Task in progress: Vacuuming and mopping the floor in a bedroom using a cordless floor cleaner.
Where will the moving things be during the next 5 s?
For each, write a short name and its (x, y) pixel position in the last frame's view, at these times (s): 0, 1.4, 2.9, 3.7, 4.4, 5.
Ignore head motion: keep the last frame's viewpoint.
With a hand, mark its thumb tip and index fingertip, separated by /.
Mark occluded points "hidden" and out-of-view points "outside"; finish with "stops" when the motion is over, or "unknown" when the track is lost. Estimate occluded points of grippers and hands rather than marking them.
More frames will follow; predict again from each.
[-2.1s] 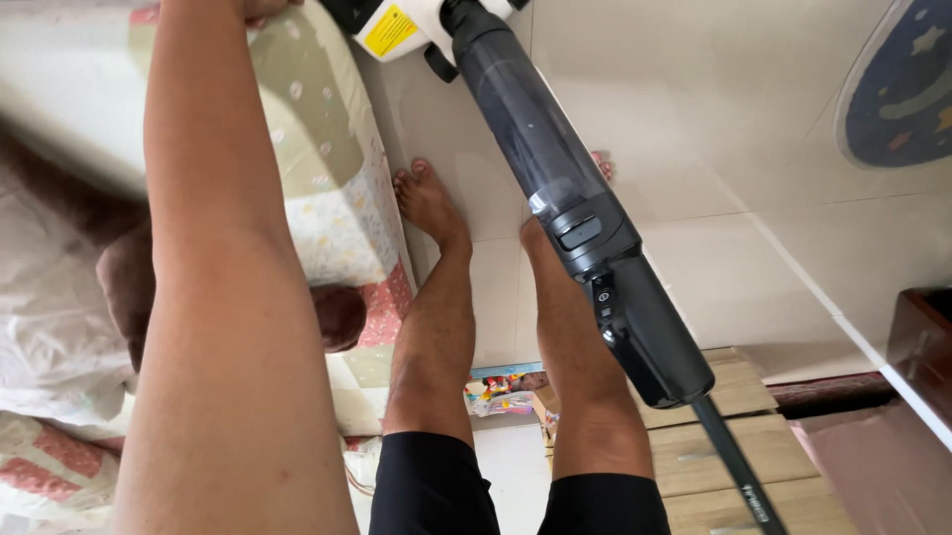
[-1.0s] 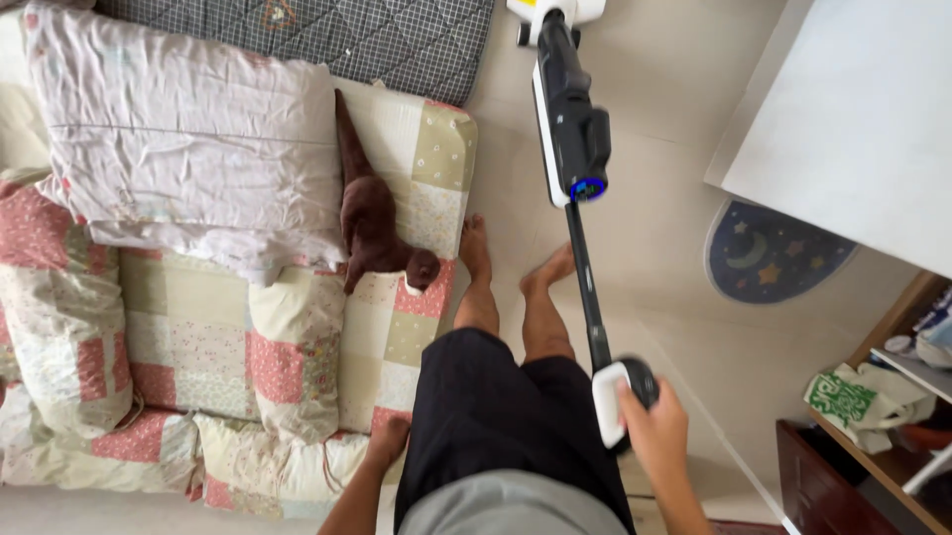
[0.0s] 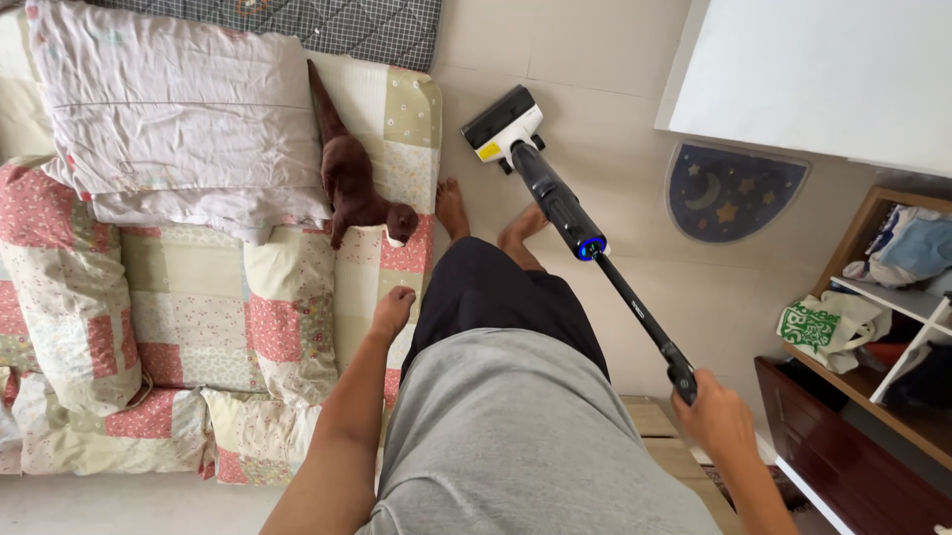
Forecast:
black and white cordless floor cleaner: (565, 211) (508, 124) outside (568, 150) (562, 195) (576, 82)
left hand: (412, 293)/(411, 291) (387, 303)/(385, 299) (356, 367)/(354, 361) (394, 282)/(391, 278) (398, 273)/(395, 268) (381, 295)/(378, 290)
right hand: (675, 394)/(694, 391) (575, 277)/(581, 286) (580, 12)/(587, 31) (588, 337)/(596, 342) (587, 380)/(590, 388) (594, 242)/(597, 255)

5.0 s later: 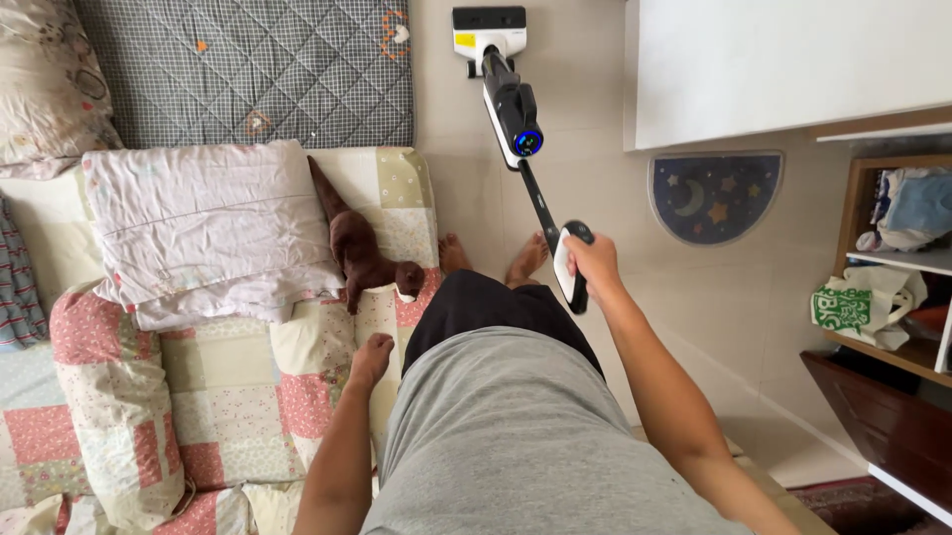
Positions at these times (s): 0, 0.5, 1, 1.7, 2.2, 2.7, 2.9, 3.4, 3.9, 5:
black and white cordless floor cleaner: (513, 110) (529, 38) (569, 115) (585, 219) (594, 132) (600, 35) (610, 48) (613, 176) (608, 164) (590, 134)
left hand: (391, 340)/(388, 337) (400, 371)/(397, 368) (429, 340)/(423, 336) (433, 312)/(426, 307) (438, 331)/(431, 327) (443, 385)/(436, 382) (450, 384)/(443, 381) (460, 305)/(453, 300) (443, 339)/(437, 336) (446, 361)/(439, 358)
right hand: (566, 240)/(572, 252) (579, 153)/(586, 167) (630, 252)/(637, 258) (645, 374)/(647, 379) (640, 264)/(646, 277) (627, 141)/(635, 150) (637, 163)/(644, 174) (684, 325)/(691, 333) (699, 282)/(705, 286) (654, 264)/(661, 271)

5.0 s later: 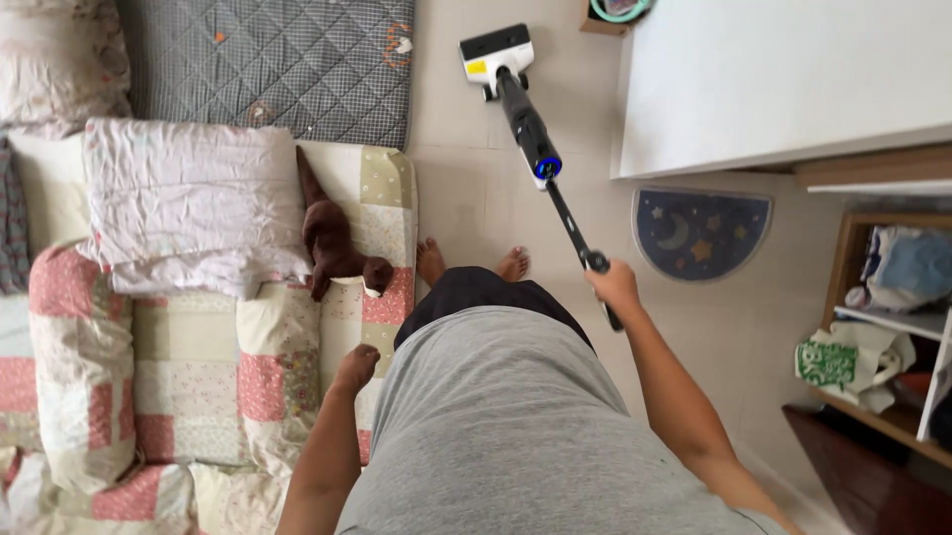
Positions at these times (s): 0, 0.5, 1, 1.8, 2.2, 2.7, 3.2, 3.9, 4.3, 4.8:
black and white cordless floor cleaner: (533, 137) (548, 234) (568, 152) (576, 70) (552, 18) outside outside outside outside (491, 13)
left hand: (380, 350)/(375, 347) (404, 289)/(401, 284) (371, 326)/(368, 324) (409, 361)/(404, 359) (402, 301)/(401, 301) (357, 202)/(358, 203) (350, 236)/(351, 240) (353, 231)/(352, 235) (350, 194)/(349, 198) (359, 164)/(359, 168)
right hand: (587, 272)/(595, 280) (591, 390)/(593, 404) (601, 289)/(604, 299) (612, 181)/(621, 191) (608, 138)/(621, 139) (557, 33)/(571, 36) outside outside (519, 81)/(524, 94) (555, 158)/(562, 166)

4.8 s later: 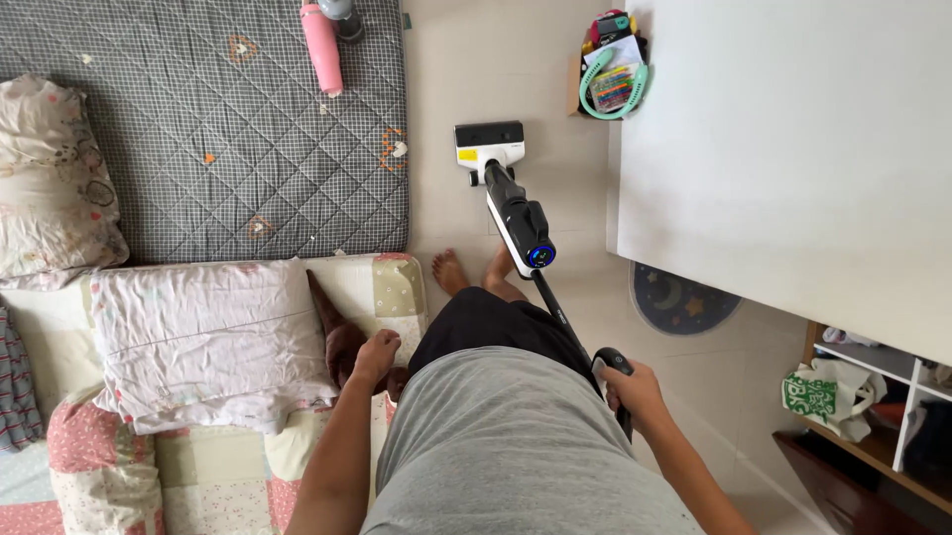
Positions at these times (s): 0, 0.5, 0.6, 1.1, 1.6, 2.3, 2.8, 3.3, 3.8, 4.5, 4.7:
black and white cordless floor cleaner: (524, 223) (524, 167) (522, 151) (529, 77) (534, 21) (548, 20) (567, 144) (573, 214) (562, 151) (564, 19) (568, 10)
left hand: (398, 339)/(395, 335) (390, 349)/(387, 345) (391, 348)/(388, 345) (396, 367)/(391, 363) (409, 374)/(405, 370) (411, 382)/(407, 379) (408, 339)/(403, 336) (415, 329)/(409, 325) (413, 365)/(408, 361) (416, 417)/(411, 415) (419, 411)/(414, 408)
right hand: (601, 371)/(608, 378) (583, 300)/(591, 308) (576, 280)/(584, 290) (565, 188)/(572, 196) (557, 122)/(565, 132) (567, 130)/(573, 144) (612, 289)/(616, 300) (636, 369)/(640, 377) (610, 274)/(615, 285) (580, 121)/(587, 132) (582, 118)/(589, 130)

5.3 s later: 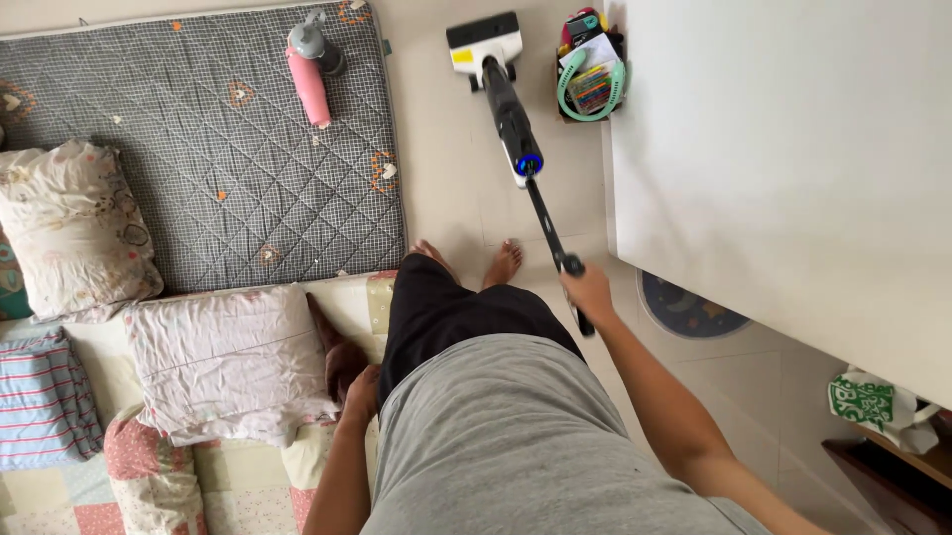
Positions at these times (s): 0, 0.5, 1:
black and white cordless floor cleaner: (515, 131) (514, 202) (465, 170)
left hand: (386, 373)/(382, 367) (341, 317)/(345, 307) (222, 194)/(226, 195)
right hand: (560, 275)/(566, 287) (572, 383)/(584, 382) (489, 354)/(502, 361)

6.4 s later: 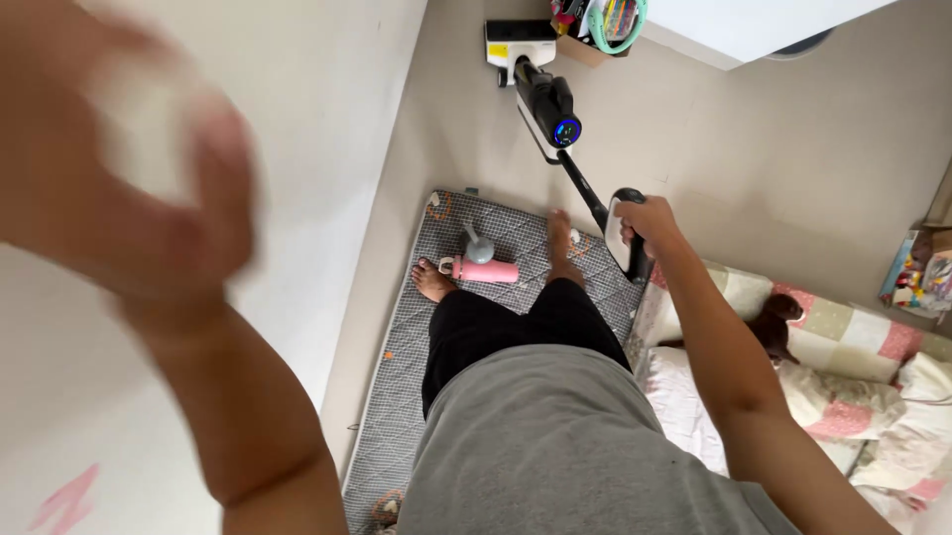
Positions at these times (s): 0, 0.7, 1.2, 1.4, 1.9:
black and white cordless floor cleaner: (550, 107) (521, 90) (535, 120) (539, 150) (558, 202)
left hand: (239, 72)/(209, 57) (377, 413)/(373, 412) (366, 380)/(363, 378) (371, 370)/(367, 368) (386, 374)/(382, 373)
right hand: (615, 211)/(626, 215) (520, 183)/(525, 188) (541, 232)/(545, 242) (567, 279)/(571, 287) (660, 340)/(672, 325)

